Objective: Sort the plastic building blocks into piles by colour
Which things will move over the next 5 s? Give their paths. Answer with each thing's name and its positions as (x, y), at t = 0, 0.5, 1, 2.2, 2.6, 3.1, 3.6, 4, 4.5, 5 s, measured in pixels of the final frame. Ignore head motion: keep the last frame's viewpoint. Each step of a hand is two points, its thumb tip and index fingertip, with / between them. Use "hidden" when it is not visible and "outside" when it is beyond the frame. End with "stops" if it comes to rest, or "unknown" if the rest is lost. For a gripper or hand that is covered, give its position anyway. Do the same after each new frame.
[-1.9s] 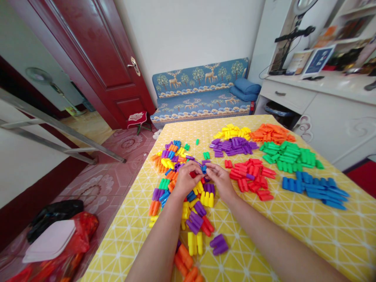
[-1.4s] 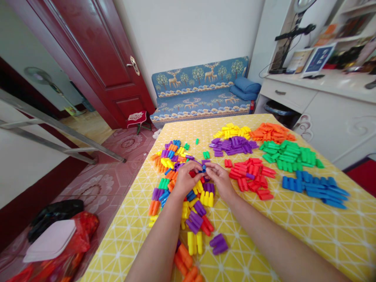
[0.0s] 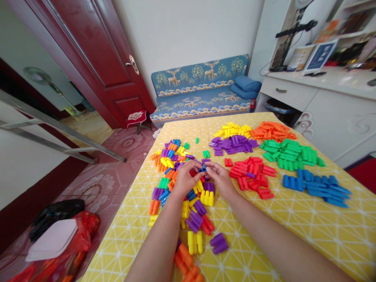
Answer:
blue building block: (203, 168) (203, 169) (203, 168) (204, 168) (204, 167) (229, 165) (302, 172) hidden hidden hidden
red building block: (207, 225) (207, 225) (207, 225) (207, 225) (207, 225) (207, 225) (207, 225) (207, 225) (203, 176) (200, 172)
purple triple block: (219, 243) (219, 243) (219, 243) (219, 243) (219, 243) (219, 243) (219, 243) (219, 243) (211, 180) (210, 171)
right hand: (206, 168)/(205, 165) (206, 168)/(205, 165) (206, 168)/(205, 165) (205, 170)/(204, 163) (207, 171)/(205, 162) (232, 161)/(231, 158) (292, 168)/(290, 168) (234, 211)/(226, 198) (208, 183)/(205, 174) (206, 175)/(205, 168)

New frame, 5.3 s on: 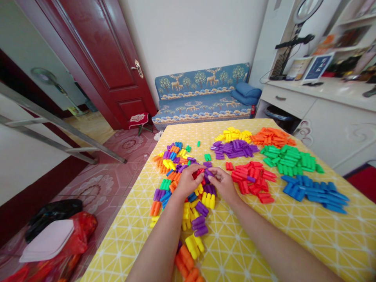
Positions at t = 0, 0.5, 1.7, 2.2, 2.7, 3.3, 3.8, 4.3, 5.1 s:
purple triple block: (209, 174) (207, 175) (209, 175) (209, 174) (223, 154) (224, 146) hidden hidden hidden
right hand: (208, 177)/(208, 171) (209, 175)/(208, 171) (210, 174)/(209, 171) (206, 177)/(207, 170) (220, 157)/(222, 151) (221, 148)/(218, 144) (202, 178)/(200, 173) (205, 173)/(207, 171) (203, 174)/(202, 169)

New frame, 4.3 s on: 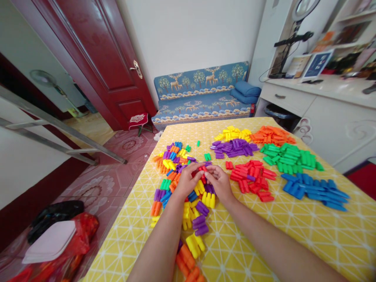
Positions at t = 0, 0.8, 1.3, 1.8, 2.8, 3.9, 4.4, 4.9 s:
red building block: (203, 170) (205, 171) (208, 167) (208, 168) (207, 169) (226, 156) (239, 161) (238, 160)
right hand: (205, 172)/(207, 170) (203, 174)/(202, 168) (208, 169)/(207, 165) (207, 170)/(208, 166) (206, 172)/(206, 167) (224, 159)/(225, 151) (237, 161)/(236, 159) (230, 161)/(229, 157)

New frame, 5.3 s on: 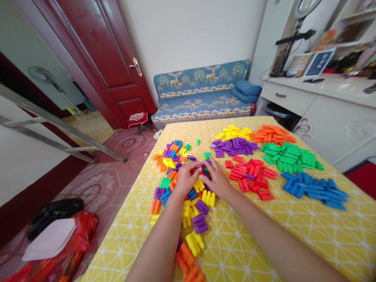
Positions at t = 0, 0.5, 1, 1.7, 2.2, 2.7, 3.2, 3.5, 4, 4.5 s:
left hand: (201, 169)/(204, 164) (199, 167)/(202, 164) (208, 175)/(208, 164) (210, 176)/(209, 166) (210, 176)/(207, 169) (210, 176)/(207, 168) (210, 176)/(206, 169) (210, 176)/(207, 169) (209, 175)/(206, 168) (203, 170)/(204, 165)
right hand: (199, 176)/(202, 162) (204, 173)/(202, 168) (209, 166)/(207, 164) (209, 167)/(206, 166) (205, 170)/(204, 165) (206, 170)/(202, 166) (206, 170)/(202, 168) (206, 170)/(202, 168) (207, 170)/(202, 167) (203, 175)/(205, 164)

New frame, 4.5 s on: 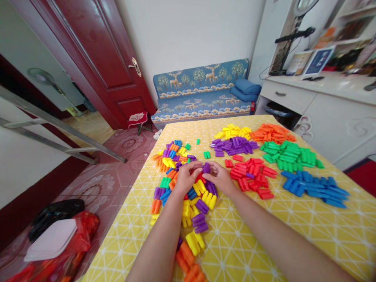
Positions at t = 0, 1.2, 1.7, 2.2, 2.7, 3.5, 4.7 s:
purple building block: (206, 168) (216, 144) hidden hidden hidden hidden hidden
yellow triple block: (209, 200) (209, 200) (208, 198) (208, 182) (212, 185) hidden hidden
purple building block: (200, 223) (200, 223) (204, 220) (210, 210) (210, 210) (228, 184) (226, 179)
orange building block: (195, 274) (195, 274) (195, 274) (195, 274) (189, 274) (215, 208) (215, 208)
left hand: (202, 169)/(204, 164) (202, 168)/(203, 165) (197, 164)/(199, 162) (202, 167)/(204, 162) (199, 165)/(201, 161) stops
right hand: (203, 174)/(205, 163) (206, 159)/(205, 153) (200, 209)/(200, 176) (209, 164)/(209, 157) outside (203, 179)/(202, 173) (196, 172)/(196, 163)

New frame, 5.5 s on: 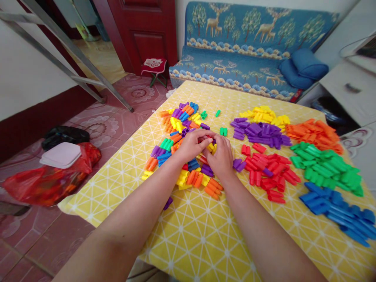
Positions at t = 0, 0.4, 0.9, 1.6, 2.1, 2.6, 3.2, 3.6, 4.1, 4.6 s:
purple building block: (239, 165) (239, 165) (239, 165) (239, 165) (233, 169) (228, 172) (225, 177) (226, 178) (249, 128) (240, 132)
left hand: (213, 140)/(217, 134) (213, 139)/(217, 134) (213, 139)/(217, 135) (218, 140)/(221, 134) (208, 149)/(218, 141) (203, 150)/(216, 150) (211, 148)/(218, 148) stops
right hand: (205, 146)/(210, 136) (205, 145)/(210, 136) (205, 145)/(210, 136) (219, 140)/(219, 131) (224, 151)/(221, 143) (229, 176)/(221, 164) (225, 182)/(221, 171) (225, 183)/(225, 176) (245, 131)/(249, 125) (235, 135)/(233, 133)

